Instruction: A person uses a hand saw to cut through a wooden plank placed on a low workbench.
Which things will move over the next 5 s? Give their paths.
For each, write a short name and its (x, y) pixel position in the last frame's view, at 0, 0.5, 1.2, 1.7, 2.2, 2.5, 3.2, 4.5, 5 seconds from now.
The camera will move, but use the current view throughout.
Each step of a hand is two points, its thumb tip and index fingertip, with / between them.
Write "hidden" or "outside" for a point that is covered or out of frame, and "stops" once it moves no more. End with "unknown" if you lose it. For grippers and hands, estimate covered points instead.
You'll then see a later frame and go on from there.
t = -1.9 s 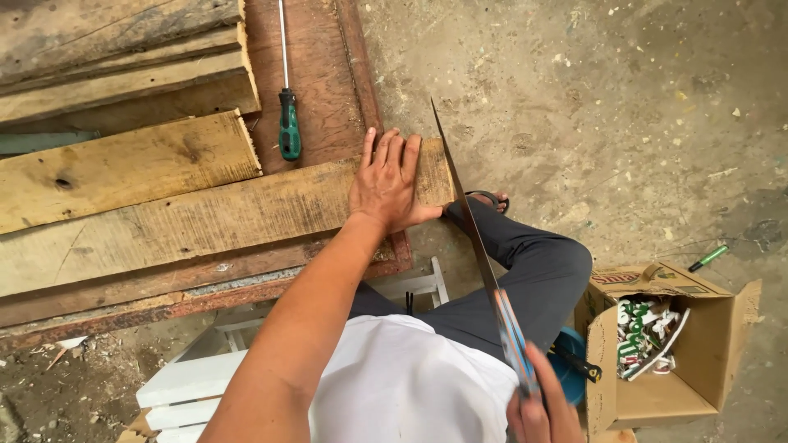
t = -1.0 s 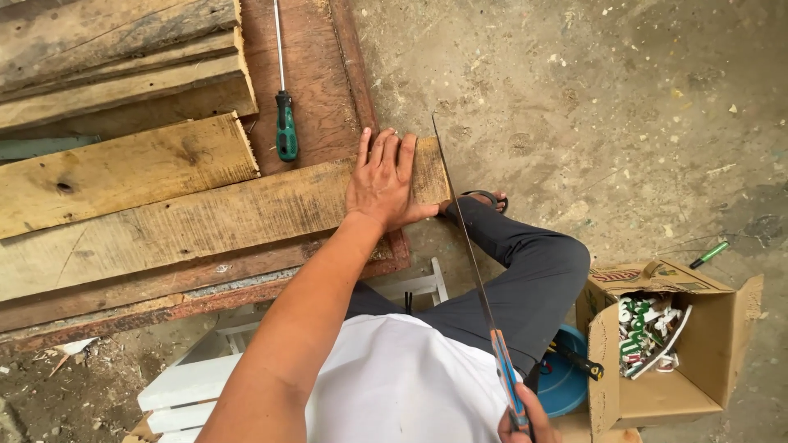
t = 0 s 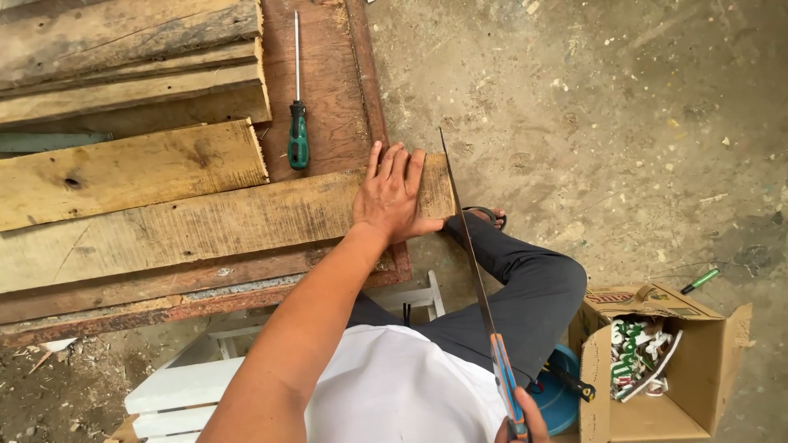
hand saw with blue and orange handle: (443, 133) (442, 127) (458, 190) (447, 125) (482, 306) (451, 160) (456, 190) (453, 183) (452, 172)

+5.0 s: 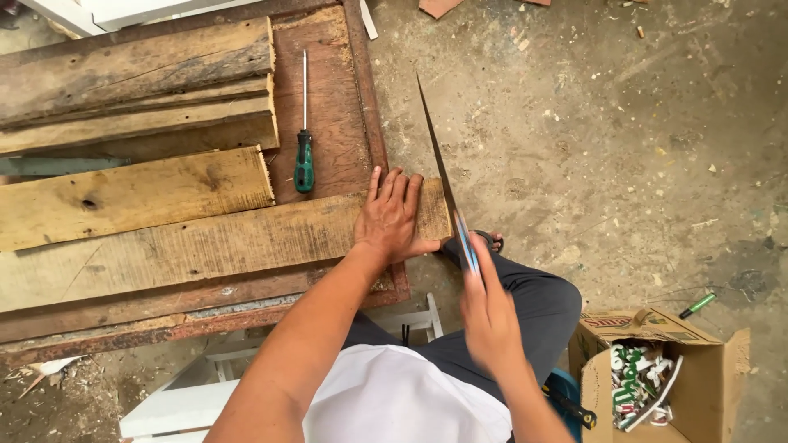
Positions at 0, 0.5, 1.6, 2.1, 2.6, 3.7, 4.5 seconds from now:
hand saw with blue and orange handle: (448, 194) (437, 161) (462, 259) (436, 150) (473, 299) hidden (436, 155)
left hand: (448, 248)/(417, 175) (449, 248)/(416, 176) (447, 250)/(415, 175) (448, 248)/(417, 180) (443, 249)/(418, 179) (446, 247)/(415, 173) (429, 180)/(418, 188)
right hand: (473, 278)/(468, 240) (464, 246)/(461, 206) (491, 379)/(489, 332) (458, 229)/(454, 191) (480, 328)/(474, 284) unknown

